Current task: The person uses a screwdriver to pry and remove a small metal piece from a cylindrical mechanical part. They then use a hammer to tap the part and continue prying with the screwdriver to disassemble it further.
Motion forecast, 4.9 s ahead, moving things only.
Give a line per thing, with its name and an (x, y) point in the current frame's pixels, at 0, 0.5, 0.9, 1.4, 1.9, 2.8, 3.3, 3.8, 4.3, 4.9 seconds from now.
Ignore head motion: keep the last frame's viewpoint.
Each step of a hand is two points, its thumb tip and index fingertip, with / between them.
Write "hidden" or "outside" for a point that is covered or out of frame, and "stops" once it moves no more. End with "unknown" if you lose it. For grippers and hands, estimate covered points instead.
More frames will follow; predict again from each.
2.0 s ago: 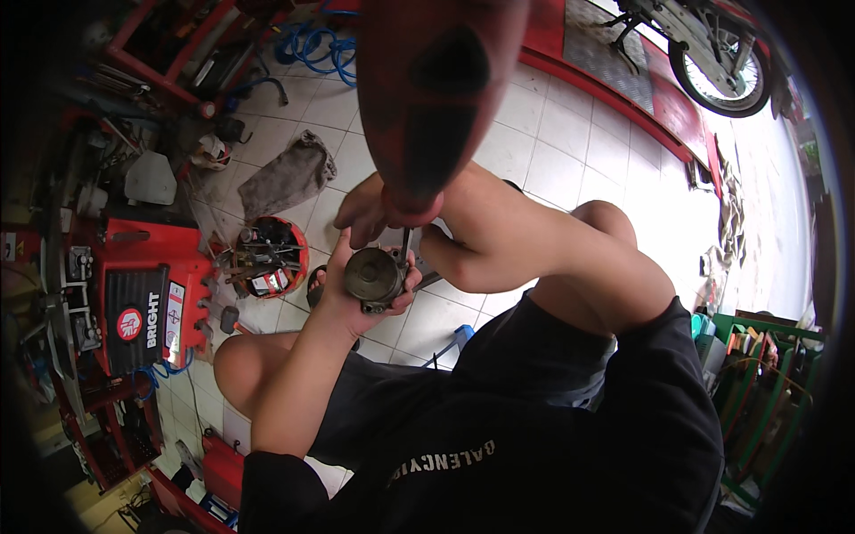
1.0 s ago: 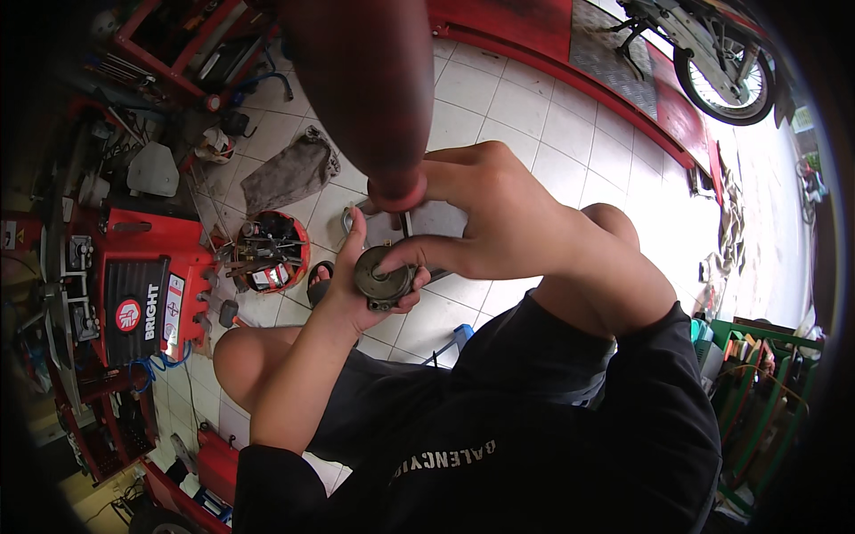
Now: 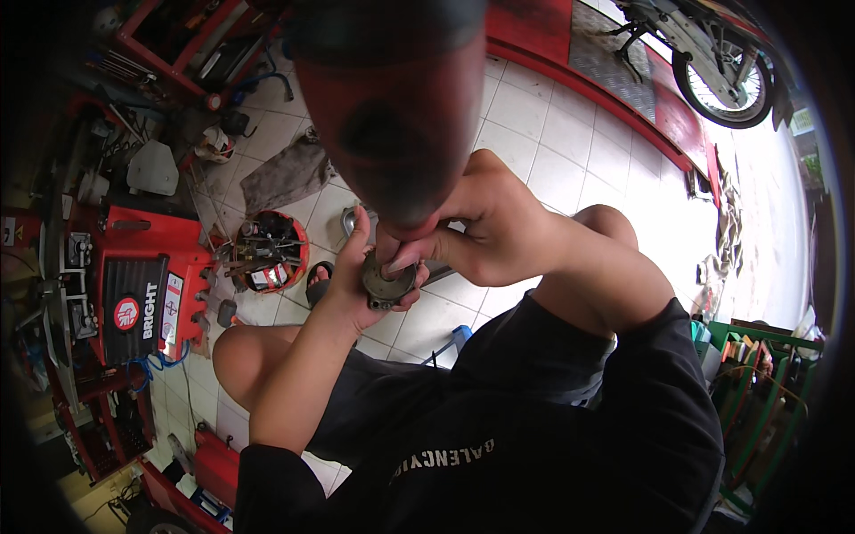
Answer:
red-handled screwdriver: (405, 194) (423, 179) (466, 211) (447, 210) (442, 216) (430, 201) (397, 231) (372, 255) (386, 234) (406, 204)
cylindrical metal starter motor: (389, 279) (386, 277) (391, 284) (390, 281) (390, 283) (297, 233) (320, 239) (359, 248) (375, 282) (366, 272)
left hand: (348, 209)/(419, 247) (366, 220)/(416, 248) (369, 205)/(428, 258) (366, 208)/(428, 246) (364, 207)/(431, 240) (252, 205)/(310, 203) (280, 220)/(325, 212) (306, 216)/(365, 225) (310, 222)/(390, 250) (293, 208)/(379, 236)
right hand: (406, 251)/(404, 243) (432, 269)/(363, 211) (451, 269)/(411, 269) (427, 264)/(406, 254) (423, 264)/(401, 254) (433, 228)/(442, 226) (408, 282)/(407, 276) (405, 277)/(406, 273) (404, 273)/(408, 272) (417, 266)/(428, 265)

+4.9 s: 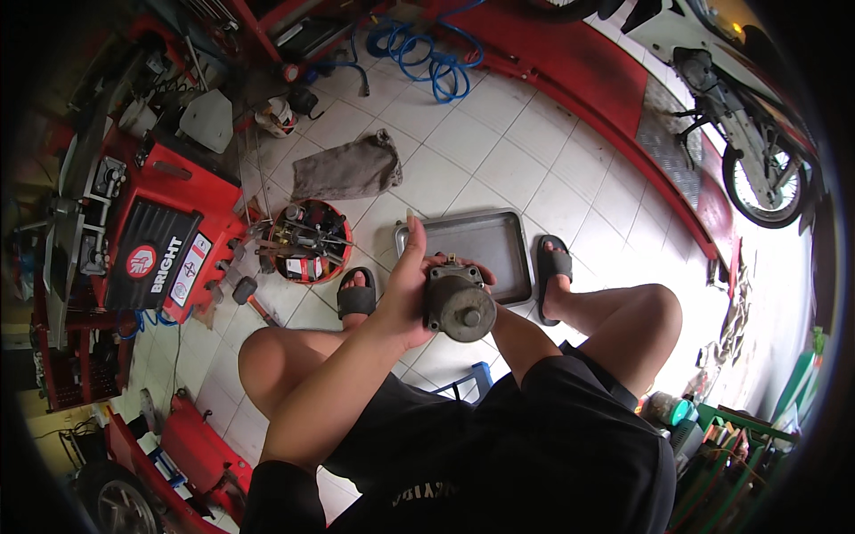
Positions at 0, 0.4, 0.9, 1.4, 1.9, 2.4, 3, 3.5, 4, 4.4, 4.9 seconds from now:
red-handled screwdriver: (465, 234) (488, 217) (567, 181) (615, 132) (569, 194) (582, 220) (528, 286) (575, 227) (592, 166) (590, 178) (599, 240)
cylindrical metal starter motor: (460, 303) (462, 284) (459, 267) (487, 284) (512, 302) (508, 311) (525, 338) (508, 319) (503, 315) (498, 307) (498, 336)
small metal screw: hidden hidden hidden (565, 149) (517, 237) (511, 268) (518, 262) (524, 257) (553, 223) (529, 247) (512, 296)
left hand: (399, 217)/(480, 271) (401, 200)/(488, 261) (414, 182)/(496, 252) (448, 207)/(509, 243) (482, 254)/(521, 270) (492, 265)/(527, 279) (505, 292)/(525, 298) (495, 263)/(529, 289) (492, 261)/(523, 293) (481, 252)/(513, 279) (488, 277)/(520, 301)
right hand: (454, 295)/(463, 296) (472, 249)/(475, 253) (537, 202)/(538, 206) (572, 157)/(557, 139) (520, 255)/(512, 232) (523, 270)/(519, 255) (547, 280)/(527, 266) (534, 258)/(527, 236) (562, 221)/(549, 207) (534, 244)/(523, 231) (522, 304)/(523, 292)

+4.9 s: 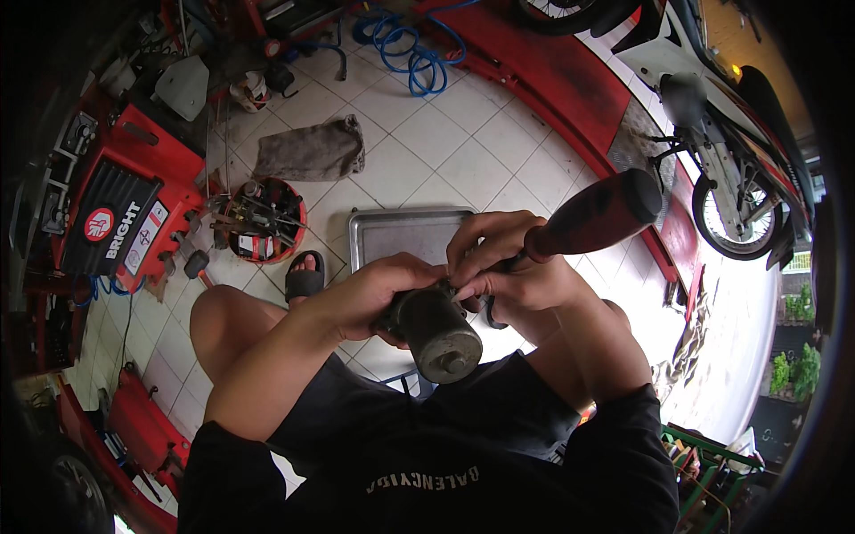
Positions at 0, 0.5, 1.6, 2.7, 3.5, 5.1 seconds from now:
red-handled screwdriver: (548, 239) (541, 245) (463, 283) (592, 149) (655, 283) (636, 256)
cylindrical metal starter motor: (436, 330) (436, 335) (445, 349) (431, 293) (435, 283) (443, 280)
left hand: (429, 268)/(461, 296) (432, 274)/(464, 306) (424, 339)/(472, 294) (424, 234)/(461, 275) (414, 227)/(452, 248) (413, 232)/(440, 249)
right hand: (460, 298)/(462, 285) (465, 309)/(464, 298) (472, 315)/(472, 299) (565, 171)/(538, 160) (599, 279)/(600, 287) (518, 260)/(534, 215)

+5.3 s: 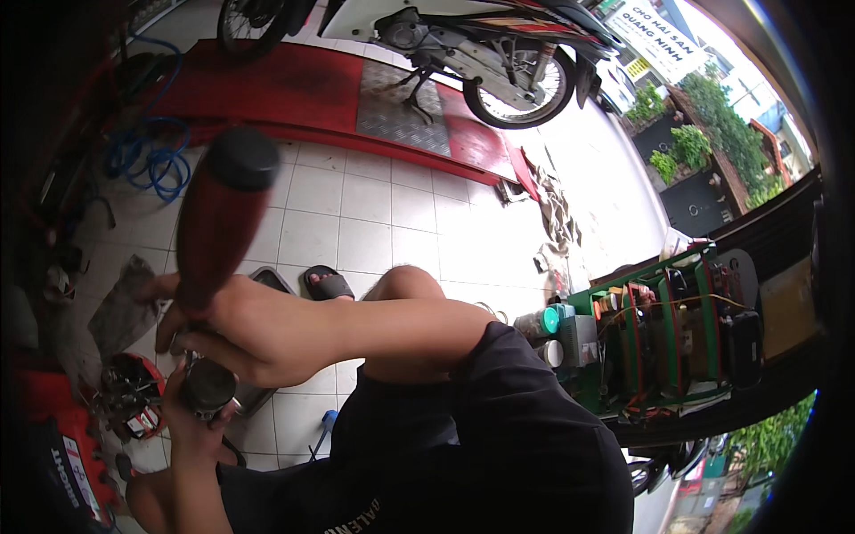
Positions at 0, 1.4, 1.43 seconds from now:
red-handled screwdriver: (200, 291) (283, 252) (288, 249)
cylindrical metal starter motor: (208, 387) (244, 375) (245, 375)
left hand: (178, 359)/(207, 355) (200, 347)/(237, 351) (201, 347)/(238, 351)
right hand: (196, 346)/(168, 321) (223, 340)/(185, 283) (223, 340)/(187, 280)

